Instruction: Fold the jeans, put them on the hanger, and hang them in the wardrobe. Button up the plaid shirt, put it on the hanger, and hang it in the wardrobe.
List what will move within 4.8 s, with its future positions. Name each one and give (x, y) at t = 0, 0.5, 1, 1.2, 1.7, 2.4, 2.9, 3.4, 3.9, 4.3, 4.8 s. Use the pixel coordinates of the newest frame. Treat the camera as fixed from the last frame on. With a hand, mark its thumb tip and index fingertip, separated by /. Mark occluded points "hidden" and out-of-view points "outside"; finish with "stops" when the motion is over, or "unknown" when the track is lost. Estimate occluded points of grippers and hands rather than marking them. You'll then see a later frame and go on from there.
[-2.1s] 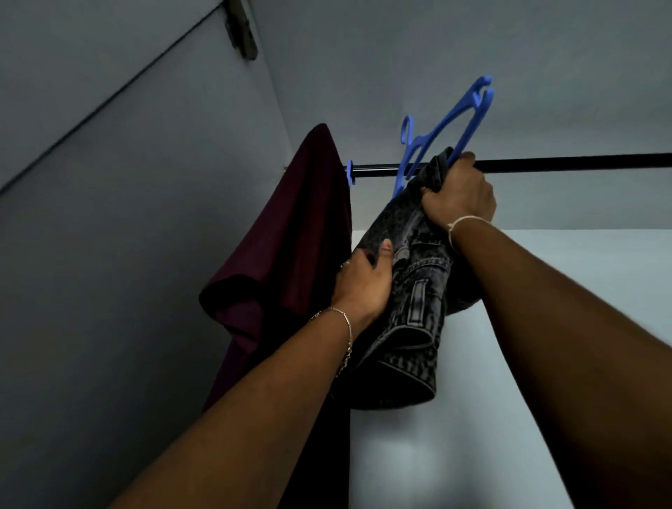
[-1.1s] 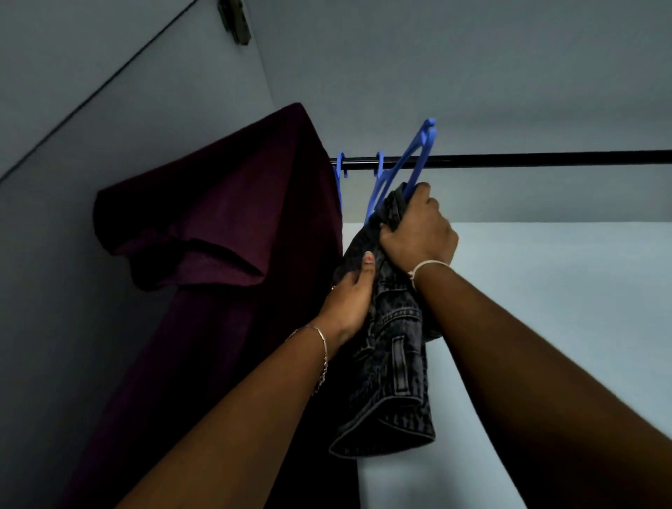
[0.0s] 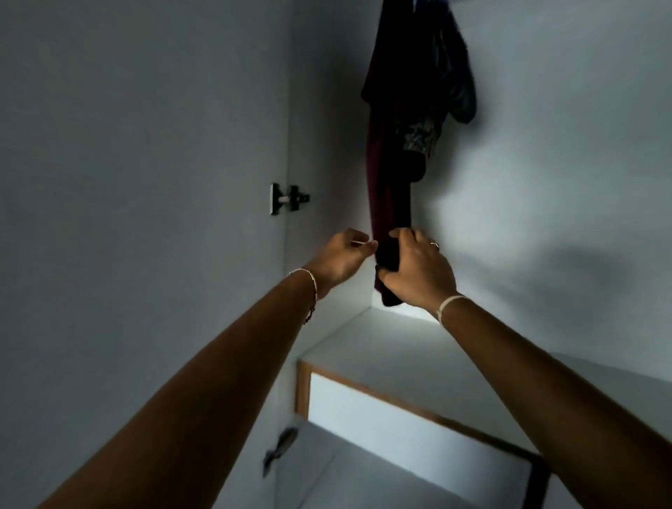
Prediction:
left hand: (376, 243)/(370, 240) outside unknown
right hand: (378, 267)/(393, 234) outside unknown

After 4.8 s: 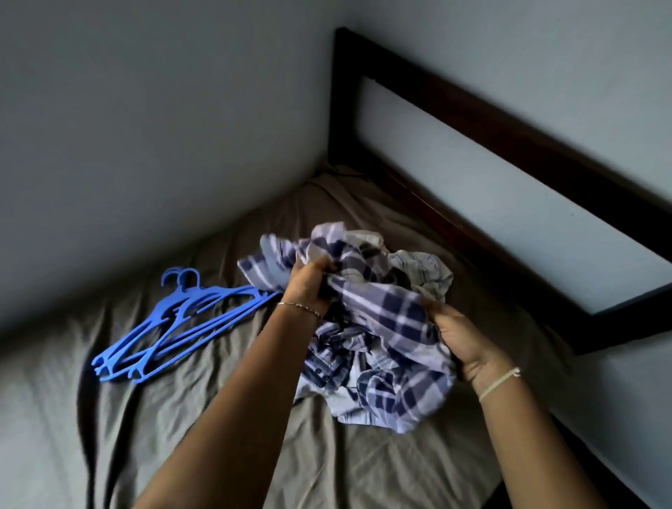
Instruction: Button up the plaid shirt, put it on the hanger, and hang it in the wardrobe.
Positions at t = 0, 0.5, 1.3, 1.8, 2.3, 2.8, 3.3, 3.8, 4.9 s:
purple plaid shirt: (368, 325) (367, 275) (481, 306) (527, 501) outside outside outside hidden (309, 474)
left hand: (335, 270)/(332, 250) (407, 153)/(415, 99) unknown
right hand: (409, 303)/(389, 303) (464, 123)/(475, 95) unknown

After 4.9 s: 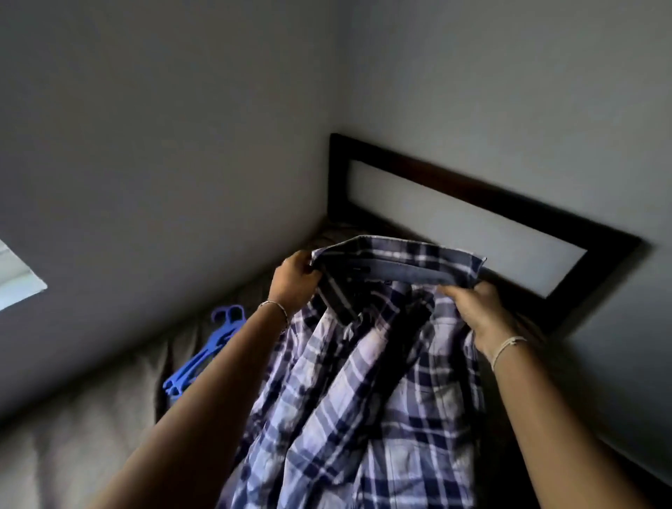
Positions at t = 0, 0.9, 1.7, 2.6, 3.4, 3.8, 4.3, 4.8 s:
purple plaid shirt: (373, 394) (377, 412) (353, 444) (318, 451) (296, 471) (298, 467) (314, 466) (358, 430)
left hand: (320, 270)/(316, 269) (375, 368)/(362, 355) (337, 448)/(338, 427) (274, 466)/(271, 466) (233, 466)/(232, 462) (254, 444)/(246, 432) (320, 395)/(305, 375) (376, 339)/(348, 313)
right hand: (440, 283)/(444, 286) (421, 385)/(440, 372) outside/(405, 485) outside/(299, 493) outside (258, 501)/(260, 494) (361, 433)/(380, 422) (406, 386)/(412, 385)

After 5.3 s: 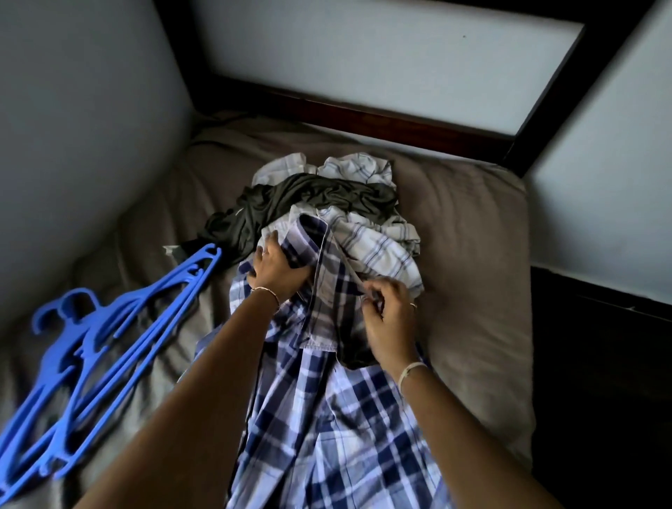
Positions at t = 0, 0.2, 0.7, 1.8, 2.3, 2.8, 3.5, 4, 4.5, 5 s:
purple plaid shirt: (331, 399) (331, 401) (294, 422) hidden hidden hidden hidden hidden hidden hidden
left hand: (312, 265)/(271, 232) (315, 263)/(278, 238) (283, 247)/(285, 248) unknown
right hand: (360, 298)/(361, 288) (337, 311)/(343, 296) (310, 326)/(334, 295) unknown

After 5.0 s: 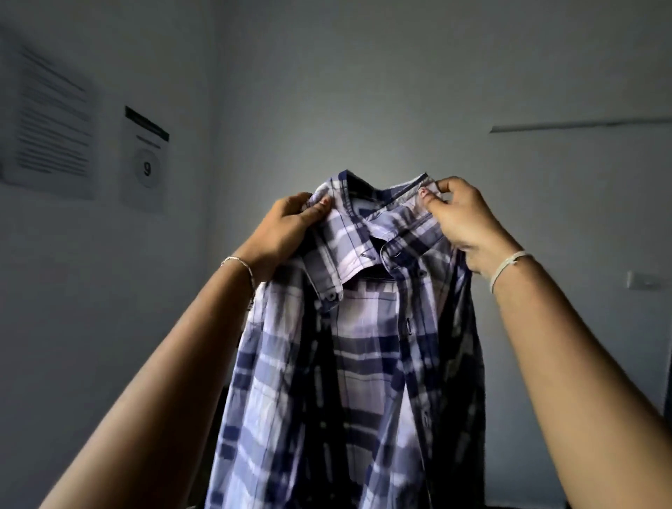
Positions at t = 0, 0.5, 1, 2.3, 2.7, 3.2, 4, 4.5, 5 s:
purple plaid shirt: (357, 357) (348, 456) outside outside outside stops
left hand: (331, 202)/(334, 211) (326, 341)/(313, 356) outside outside outside outside outside outside outside
right hand: (419, 189)/(421, 189) (376, 346)/(380, 350) outside outside outside outside outside outside outside

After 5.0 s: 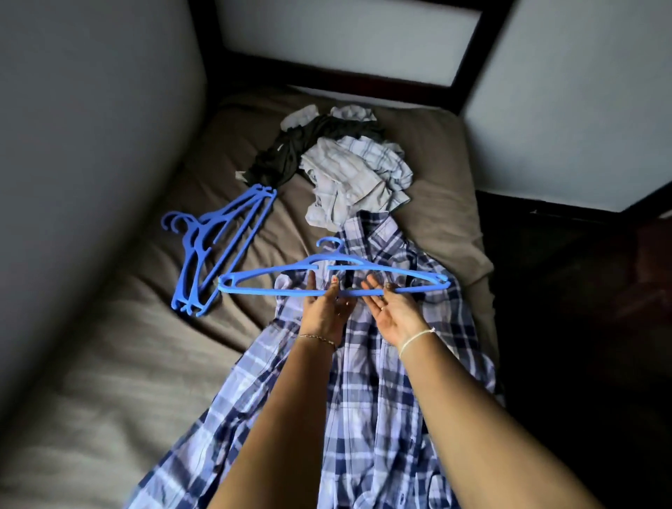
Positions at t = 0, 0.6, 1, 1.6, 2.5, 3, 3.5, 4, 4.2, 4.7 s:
purple plaid shirt: (368, 383) (383, 353) (365, 350) (377, 345) (383, 344) (410, 318) (387, 325) (378, 327) (378, 323) (374, 310)
blue plastic hanger: (335, 275) (321, 266) (295, 273) (301, 272) (323, 261) (375, 242) (366, 250) stops
left hand: (341, 280)/(322, 267) (338, 272)/(321, 257) (315, 278)/(299, 265) (320, 278)/(304, 264) (339, 269)/(321, 252) (393, 255)/(380, 236) (393, 273)/(382, 261) (329, 263)/(320, 257) (313, 245)/(307, 243) (319, 207)/(314, 218)
right hand: (382, 288)/(370, 281) (417, 291)/(410, 283) (375, 300)/(392, 277) (412, 273)/(408, 275) (409, 257)/(421, 251) (411, 241)/(409, 239) (395, 276)/(388, 249) (382, 262)/(383, 261) (387, 262)/(387, 260) (389, 278)/(372, 261)

